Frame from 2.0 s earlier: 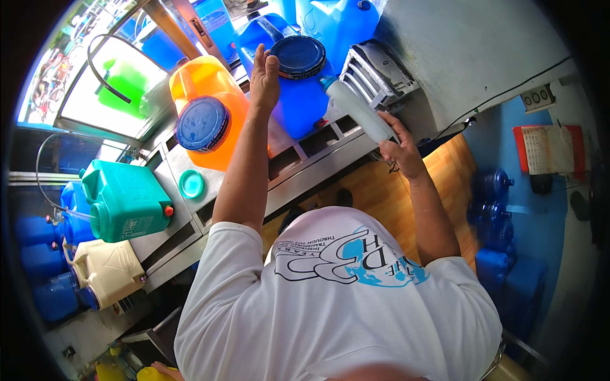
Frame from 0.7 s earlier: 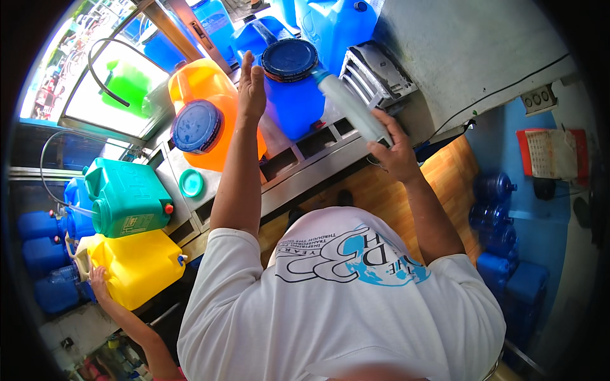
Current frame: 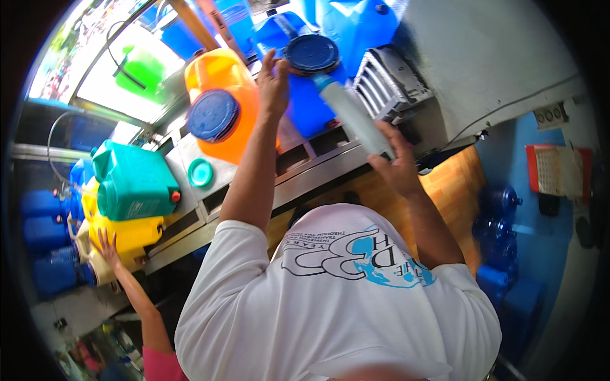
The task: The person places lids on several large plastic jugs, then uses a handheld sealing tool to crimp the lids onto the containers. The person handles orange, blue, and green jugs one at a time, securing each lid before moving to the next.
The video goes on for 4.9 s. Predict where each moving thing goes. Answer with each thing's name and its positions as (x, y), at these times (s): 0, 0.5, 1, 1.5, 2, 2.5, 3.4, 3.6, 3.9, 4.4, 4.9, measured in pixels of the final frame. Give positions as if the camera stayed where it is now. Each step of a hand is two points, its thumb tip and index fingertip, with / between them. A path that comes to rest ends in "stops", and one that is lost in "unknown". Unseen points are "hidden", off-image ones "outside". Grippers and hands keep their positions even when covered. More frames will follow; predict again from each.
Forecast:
white and teal heat gun: (354, 115) (338, 111) (304, 115) (288, 113) (296, 117) (291, 112) (298, 104) (295, 106) (292, 108) (291, 112) (277, 119)
left hand: (285, 59)/(270, 50) (235, 124)/(218, 74) (229, 132)/(225, 85) (230, 130)/(225, 86) (233, 129)/(226, 86) (226, 140)/(183, 111) (234, 133)/(178, 121) (237, 131)/(174, 123) (238, 133)/(176, 124) (242, 133)/(179, 124) (243, 131)/(178, 126)
right hand: (375, 154)/(380, 122) (361, 149)/(359, 115) (331, 144)/(324, 112) (317, 136)/(307, 108) (325, 139)/(315, 114) (324, 132)/(313, 105) (334, 123)/(318, 93) (333, 126)/(317, 93) (330, 128)/(313, 95) (334, 134)/(309, 100) (324, 138)/(295, 102)

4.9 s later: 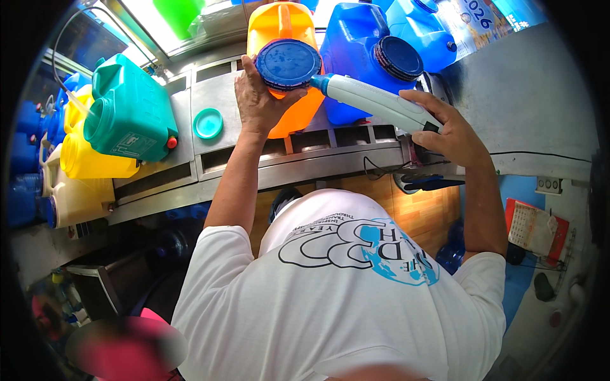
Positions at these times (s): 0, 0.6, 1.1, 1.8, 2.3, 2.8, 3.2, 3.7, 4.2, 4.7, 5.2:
white and teal heat gun: (376, 101) (344, 84) (337, 49) (313, 29) (361, 30) (385, 71) (387, 109) (313, 33) (380, 109) (362, 124) (344, 132)
left hand: (301, 95)/(244, 57) (307, 95)/(244, 57) (311, 97)/(245, 52) (306, 98)/(239, 52) (246, 60)/(241, 46) (248, 49)/(253, 36) (294, 101)/(262, 50) (293, 98)/(253, 45) (262, 67)/(249, 43) (250, 86)/(238, 59) (260, 110)/(242, 73)
right hand: (417, 139)/(402, 95) (392, 117)/(362, 71) (373, 70)/(357, 36) (329, 37)/(327, 34) (407, 38)/(383, 13) (428, 87)/(405, 59) (424, 143)/(410, 109) (328, 49)/(321, 21) (412, 140)/(400, 108) (393, 157)/(386, 126) (376, 170)/(373, 134)

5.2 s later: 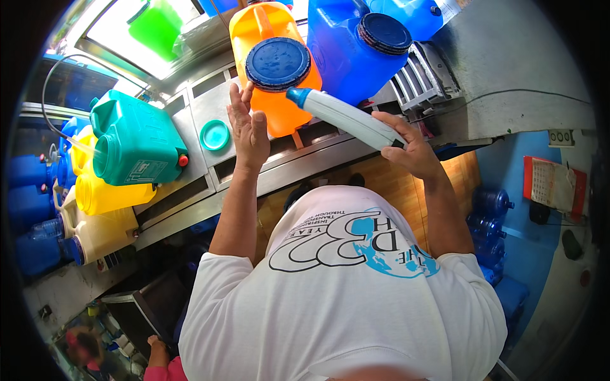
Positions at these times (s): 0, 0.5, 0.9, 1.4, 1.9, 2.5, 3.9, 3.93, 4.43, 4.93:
white and teal heat gun: (346, 118) (346, 119) (355, 120) (339, 130) (352, 120) (331, 134) (354, 121) (349, 122) (453, 128) hidden
left hand: (260, 114)/(234, 82) (273, 123)/(244, 87) (234, 67)/(228, 48) (232, 55)/(237, 38) (233, 50)/(242, 37) (228, 64)/(234, 49) (246, 92)/(226, 62) (256, 90)/(230, 61) (316, 154)/(320, 136) (354, 163)/(357, 145)
right hand: (386, 150)/(376, 115) (378, 158)/(371, 121) (379, 162)/(377, 125) (372, 168)/(371, 131) (370, 164)/(370, 130) (364, 169)/(363, 135) (375, 165)/(378, 132) (373, 167)/(376, 134) (463, 162)/(463, 140) (453, 88)/(454, 81)

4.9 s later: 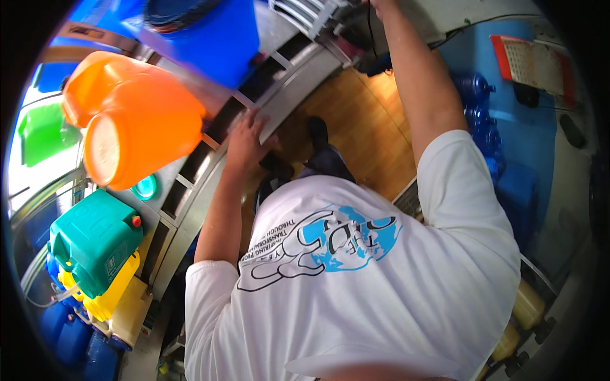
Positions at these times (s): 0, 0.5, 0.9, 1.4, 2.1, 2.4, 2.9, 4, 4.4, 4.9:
dark blue round lid: hidden hidden hidden hidden (255, 113) (306, 147) (251, 275) (184, 362) (193, 353) (194, 349)
left hand: (273, 139)/(267, 117) (255, 135)/(249, 120) (271, 203)/(267, 190) (263, 138)/(253, 135) (256, 123)/(248, 119) (285, 154)/(282, 150) (258, 236)/(249, 235) (174, 368)/(180, 372) (177, 370)/(179, 375) (181, 371)/(180, 373)
right hand: outside (353, 127)/(353, 119) (340, 193)/(341, 187) (344, 218)/(354, 209) (345, 211)/(353, 203) (331, 195)/(335, 190) (276, 217)/(272, 208) (184, 349)/(179, 345) (200, 336)/(196, 330) (201, 329)/(198, 324)

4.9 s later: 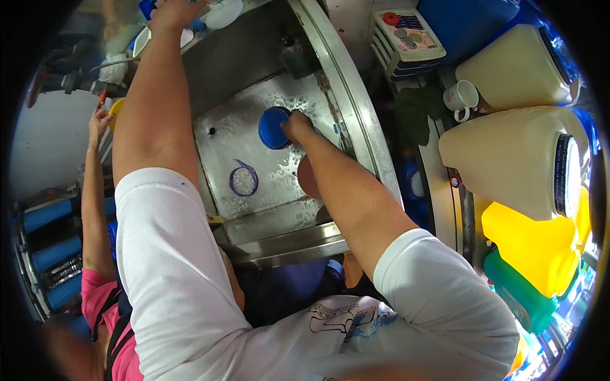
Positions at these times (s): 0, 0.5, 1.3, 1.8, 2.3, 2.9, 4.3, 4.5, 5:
dark blue round lid: (275, 128) (271, 124) (411, 201) (462, 369) (493, 378) (491, 380) outside stops
right hand: (282, 124)/(291, 121) (278, 121)/(287, 122) (421, 216)/(439, 180) (459, 375)/(471, 370) outside/(499, 377) (490, 380)/(502, 375) outside/(497, 380) outside/(497, 379) outside/(498, 380)

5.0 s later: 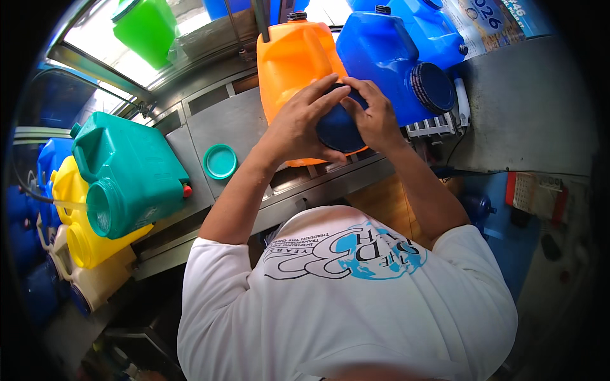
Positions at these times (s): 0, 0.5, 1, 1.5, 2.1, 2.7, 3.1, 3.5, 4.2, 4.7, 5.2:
orange plastic jug: (300, 81) (300, 81) (300, 81) (300, 81) (300, 81) (300, 81) (304, 87) (322, 85) (349, 11) outside outside
dark blue round lid: (343, 121) (331, 117) (331, 112) (338, 112) (340, 113) (333, 113) (307, 123) (311, 122) (363, 10) outside outside
left hand: (343, 161)/(351, 90) (354, 142)/(317, 100) (349, 135)/(320, 89) (356, 138)/(337, 89) (352, 138)/(338, 92) (348, 135)/(331, 92) (301, 62)/(270, 59) (323, 60)/(305, 50) outside (391, 5)/outside outside
right hand: (341, 98)/(345, 80) (320, 97)/(307, 84) (414, 54)/(410, 25) (402, 93)/(407, 53) (416, 108)/(402, 70) (432, 111)/(403, 98) (406, 108)/(397, 68) (413, 115)/(415, 80) (419, 134)/(424, 98) (423, 141)/(425, 101) (425, 142)/(425, 109)

